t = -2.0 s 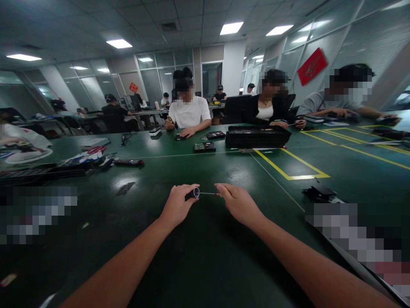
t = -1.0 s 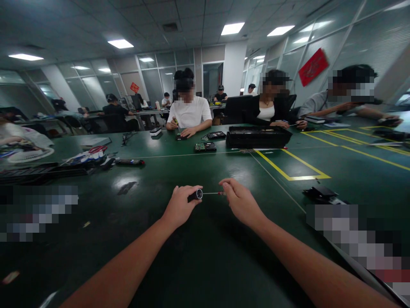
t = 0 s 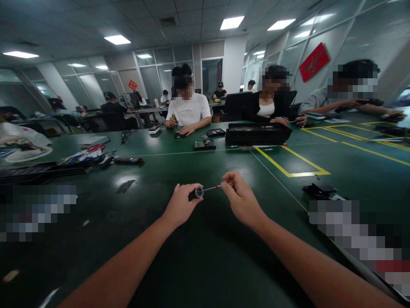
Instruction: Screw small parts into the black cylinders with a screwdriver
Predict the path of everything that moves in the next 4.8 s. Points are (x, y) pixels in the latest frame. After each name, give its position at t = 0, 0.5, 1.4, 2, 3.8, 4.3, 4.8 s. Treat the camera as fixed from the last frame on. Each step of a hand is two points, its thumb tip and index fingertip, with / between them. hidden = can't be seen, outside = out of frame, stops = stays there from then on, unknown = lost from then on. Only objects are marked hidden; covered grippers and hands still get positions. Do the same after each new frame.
black cylinder with silver rim: (195, 194) (196, 193) (171, 193) (147, 194) hidden hidden hidden
small round insert: (199, 192) (206, 200) (208, 205) hidden hidden hidden hidden
left hand: (200, 198)/(203, 188) (200, 197)/(203, 186) (207, 207)/(211, 200) (156, 180)/(159, 179) unknown
right hand: (222, 182)/(221, 180) (233, 172)/(229, 178) (230, 173)/(227, 178) (228, 175)/(224, 181) stops

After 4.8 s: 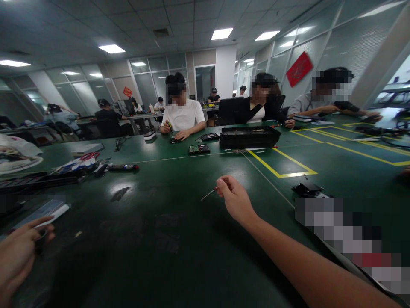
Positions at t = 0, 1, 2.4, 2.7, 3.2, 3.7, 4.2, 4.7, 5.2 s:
small round insert: hidden (198, 199) (195, 193) (195, 193) (194, 193) (194, 192) (194, 192) (195, 194) (197, 195)
right hand: (218, 179)/(216, 185) (220, 179)/(218, 183) (211, 188)/(216, 194) (213, 186)/(210, 191) (211, 191)/(207, 184) (213, 189)/(209, 181) (213, 188)/(210, 183) (213, 186)/(209, 189) (217, 184)/(213, 181)

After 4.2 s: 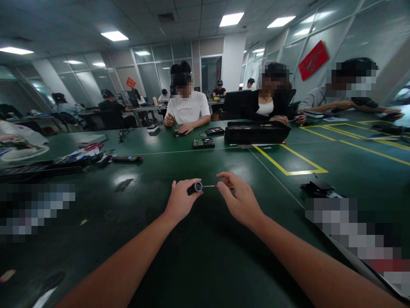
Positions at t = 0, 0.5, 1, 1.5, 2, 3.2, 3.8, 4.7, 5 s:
small screwdriver: (217, 186) (216, 187) (220, 187) (225, 181) (223, 181) (221, 186) (221, 186) (227, 182) (229, 174)
small round insert: (199, 186) (199, 188) (201, 190) (204, 191) (204, 190) (202, 189) (202, 190) (217, 192) (217, 192)
right hand: (219, 182)/(216, 178) (219, 181)/(214, 183) (224, 178)/(218, 176) (234, 171)/(231, 176) (227, 173)/(224, 177) (225, 176)/(220, 182) (226, 178)/(220, 176) (233, 171)/(231, 178) (235, 170)/(232, 171)

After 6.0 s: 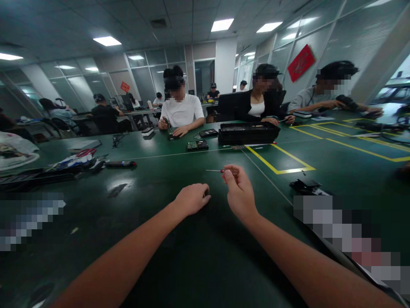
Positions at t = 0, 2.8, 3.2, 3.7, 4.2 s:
small screwdriver: (222, 171) (214, 179) (214, 182) (216, 179) (212, 184)
black cylinder with silver rim: hidden (30, 233) (123, 195) (190, 188) (192, 195)
left hand: (209, 197)/(207, 195) (46, 221)/(45, 214) (125, 193)/(128, 180) (194, 194)/(196, 182) (198, 198)/(200, 188)
right hand: (227, 170)/(224, 168) (218, 174)/(215, 176) (216, 175)/(214, 178) (218, 173)/(215, 173) (214, 178)/(212, 179)

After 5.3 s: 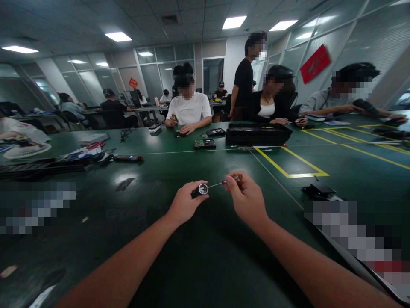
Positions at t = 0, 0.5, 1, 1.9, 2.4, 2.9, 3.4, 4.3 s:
small screwdriver: (224, 182) (220, 188) (221, 186) (220, 187) (220, 188) (220, 184) (227, 181) (229, 173)
black cylinder with silver rim: (199, 191) (198, 190) (197, 191) (197, 192) (198, 191) (197, 191) (199, 192) (216, 196)
small round insert: (203, 189) (201, 188) (201, 189) (201, 191) (201, 190) (201, 190) (213, 199) (219, 195)
left hand: (206, 196)/(207, 182) (204, 195)/(205, 182) (203, 195)/(206, 183) (203, 197)/(206, 184) (203, 196)/(205, 184) (203, 196)/(206, 184) (204, 196)/(206, 185) (217, 199)/(222, 193)
right hand: (227, 177)/(225, 180) (220, 178)/(229, 197) (222, 182)/(217, 181) (222, 182)/(217, 175) (222, 184)/(215, 175) (223, 179)/(222, 177) (234, 170)/(231, 176) (233, 171)/(230, 169)

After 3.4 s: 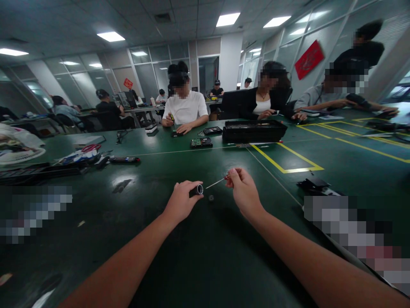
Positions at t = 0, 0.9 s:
black cylinder with silver rim: (196, 191) (213, 195)
left hand: (201, 195)/(203, 184) (215, 198)/(219, 192)

